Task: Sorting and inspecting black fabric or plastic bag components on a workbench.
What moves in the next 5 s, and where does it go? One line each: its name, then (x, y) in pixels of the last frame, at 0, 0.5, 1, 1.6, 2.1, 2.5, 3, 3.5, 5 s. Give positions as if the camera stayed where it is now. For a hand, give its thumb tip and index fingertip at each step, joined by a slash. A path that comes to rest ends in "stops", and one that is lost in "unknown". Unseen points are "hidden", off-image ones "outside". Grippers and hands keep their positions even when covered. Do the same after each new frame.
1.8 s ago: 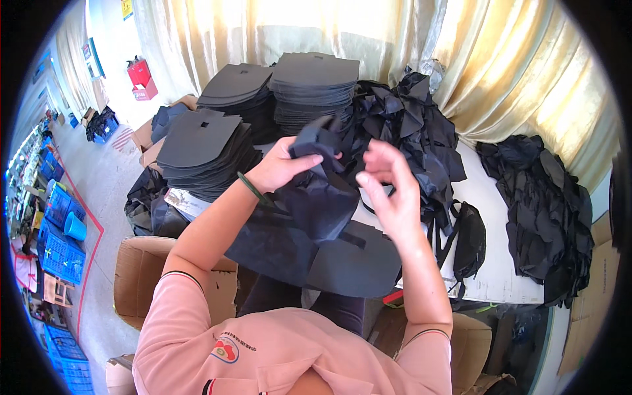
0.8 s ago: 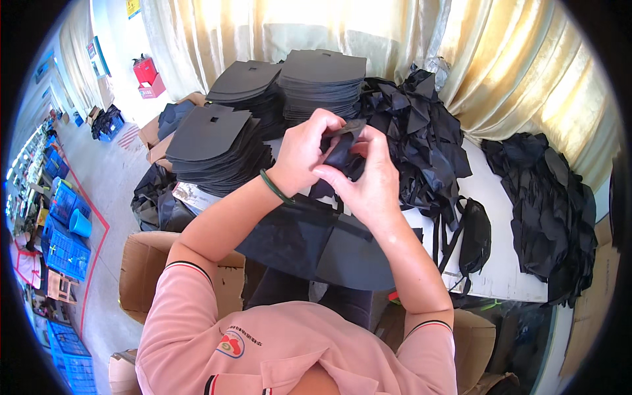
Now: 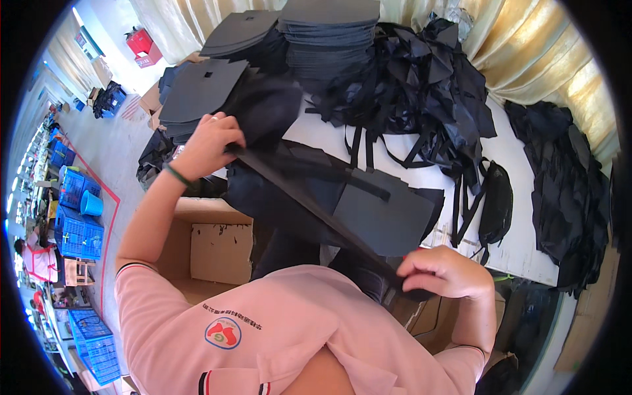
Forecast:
black fabric piece with strap: (301, 197) (322, 206) (326, 197) (293, 191) (279, 187) (282, 185) (316, 193) (363, 187) (363, 187)
dark gray slotted panel: (201, 90) (201, 90) (201, 90) (201, 90) (202, 90) (222, 71) (311, 126) (313, 169) (374, 216)
left hand: (228, 156)/(237, 149) (237, 175)/(229, 167) (252, 168)/(252, 154) (257, 149)/(265, 130) (209, 122)/(203, 99) (195, 102)/(199, 85) (253, 156)/(265, 130) (314, 145)/(315, 134) (366, 196)/(389, 185)
right hand: (409, 281)/(406, 271) (421, 212)/(422, 204) (365, 248)/(364, 205) (338, 183)/(339, 137) (314, 148)/(308, 140) (310, 135)/(312, 135) (328, 130)/(331, 126) (340, 136)/(320, 141) (395, 201)/(393, 170)

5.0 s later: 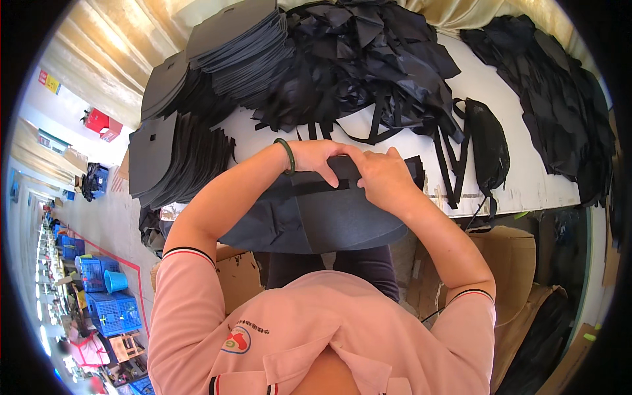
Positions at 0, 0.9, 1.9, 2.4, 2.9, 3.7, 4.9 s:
black fabric piece with strap: hidden hidden (275, 184) (258, 163) (254, 67) (242, 119) (306, 207)
left hand: (334, 191)/(357, 169) (348, 238)/(364, 198) (279, 169)/(290, 146) (224, 197)/(234, 181) (245, 122)/(232, 96) (213, 116)/(203, 111) (227, 200)/(216, 192)
right hand: (368, 184)/(352, 154) (366, 96)/(367, 82) (299, 149)/(281, 142) (296, 106)/(289, 107) (247, 116)/(249, 112) (290, 152)/(292, 136) (389, 186)/(389, 164)

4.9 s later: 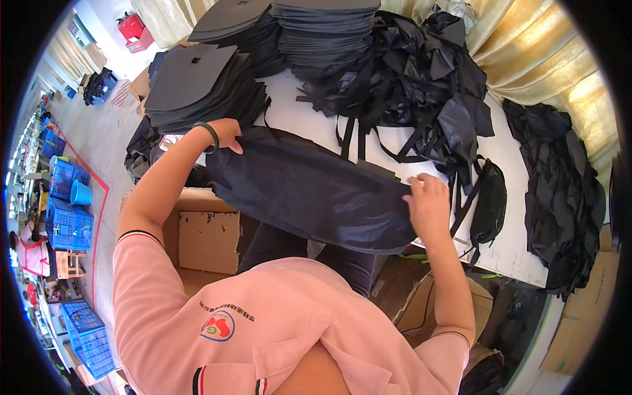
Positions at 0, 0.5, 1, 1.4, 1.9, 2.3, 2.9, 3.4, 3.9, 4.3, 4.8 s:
black fabric piece with strap: (314, 193) (305, 192) (292, 193) (290, 185) (309, 192) (288, 189) stops
dark gray slotted panel: (189, 76) (189, 76) (189, 76) (191, 73) (294, 112) (318, 162) (345, 194) (367, 205) (363, 209) (363, 207) (362, 218)
left hand: (241, 154)/(232, 142) (209, 158)/(211, 148) (276, 121)/(258, 115) (197, 97)/(199, 76) (240, 140)/(271, 110) (293, 162)/(302, 125) (215, 96)/(215, 98) (317, 149)/(332, 123) (359, 192)/(381, 182) (367, 187)/(385, 175) (347, 232)/(373, 198)
right hand: (403, 205)/(412, 186) (361, 237)/(360, 197) (288, 163)/(288, 138) (305, 148)/(299, 147) (326, 119)/(326, 120) (320, 136)/(315, 133) (372, 173)/(363, 155) (390, 195)/(387, 167) (391, 198)/(389, 167) (392, 196)/(390, 165) (458, 153)/(478, 139)

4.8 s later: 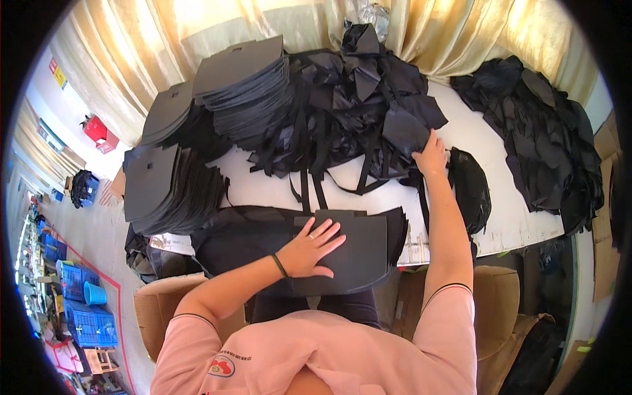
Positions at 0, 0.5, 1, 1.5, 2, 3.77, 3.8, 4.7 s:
black fabric piece with strap: (408, 128) (349, 165) (270, 173) (289, 224) (319, 253) (294, 252) (296, 250) (266, 258)
left hand: (331, 277)/(343, 238) (314, 165)/(324, 160) (229, 150)/(245, 134) (266, 215)/(263, 167) (327, 229)/(317, 226) (232, 235)/(227, 226) (234, 233)/(230, 223) (189, 225)/(185, 223)
right hand: (416, 155)/(429, 133) (302, 219)/(291, 201) (298, 202)/(304, 179) (283, 227)/(288, 213) (320, 245)/(312, 233) (394, 232)/(400, 225) (394, 229)/(399, 221) (316, 254)/(303, 212)

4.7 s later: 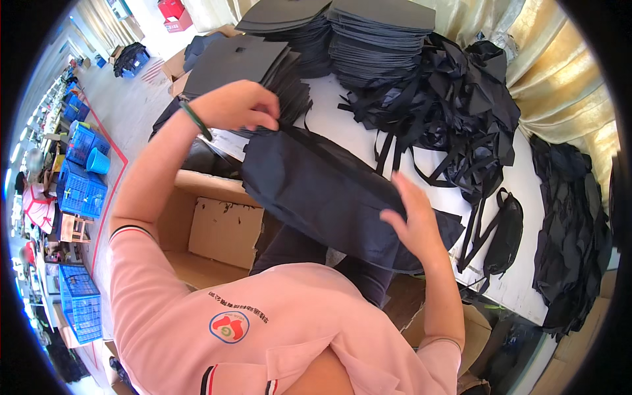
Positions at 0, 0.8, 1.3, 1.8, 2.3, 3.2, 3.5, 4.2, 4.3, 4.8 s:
black fabric piece with strap: (331, 199) (317, 196) (338, 206) (361, 189) stops
dark gray slotted panel: (233, 63) (240, 65) (330, 108) (337, 185) (363, 206) (391, 228) (386, 224) (389, 232) stops
black fabric piece with strap: hidden hidden hidden hidden hidden hidden hidden (463, 123) (462, 117) (433, 89)
left hand: (278, 127)/(271, 123) (243, 94)/(244, 73) (261, 129)/(276, 106) (340, 165)/(346, 150) (261, 116)/(256, 117) (386, 214)/(406, 206) (390, 210)/(415, 202) (363, 255)/(397, 232) (375, 242)/(402, 217) (403, 114)/(388, 91)
right hand: (381, 220)/(393, 176) (340, 167)/(335, 162) (360, 133)/(362, 135) (369, 156)/(357, 165) (400, 193)/(398, 175) (416, 222)/(424, 193) (418, 221)/(425, 193) (463, 116)/(465, 114) (460, 112)/(465, 108) (363, 175)/(363, 154)

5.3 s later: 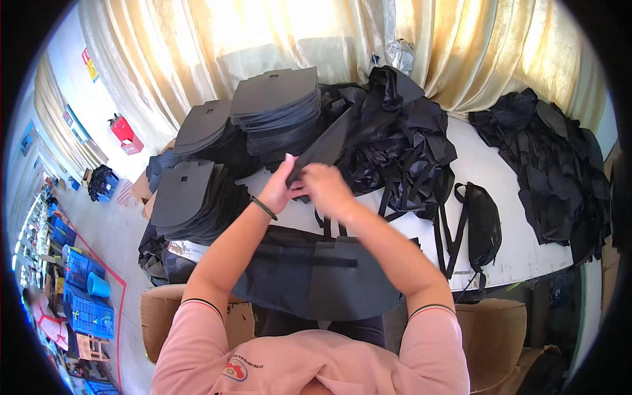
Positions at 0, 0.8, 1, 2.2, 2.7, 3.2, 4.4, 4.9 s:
black fabric piece with strap: (324, 150) (258, 211) (276, 202) (264, 130) (320, 171) (315, 169) (242, 180) (294, 299)
left hand: (288, 158)/(301, 161) (263, 161)/(276, 143) (273, 158)/(285, 143) (277, 155)/(260, 152) (320, 190)/(312, 153) (267, 176)/(265, 155) (188, 175)/(189, 155) (213, 281)/(204, 271)
right hand: (309, 195)/(305, 182) (279, 246)/(246, 235) (258, 269)/(231, 265) (289, 65)/(305, 66) (315, 85)/(322, 75) (428, 163)/(405, 150) (369, 213)/(367, 204) (399, 311)/(399, 301)

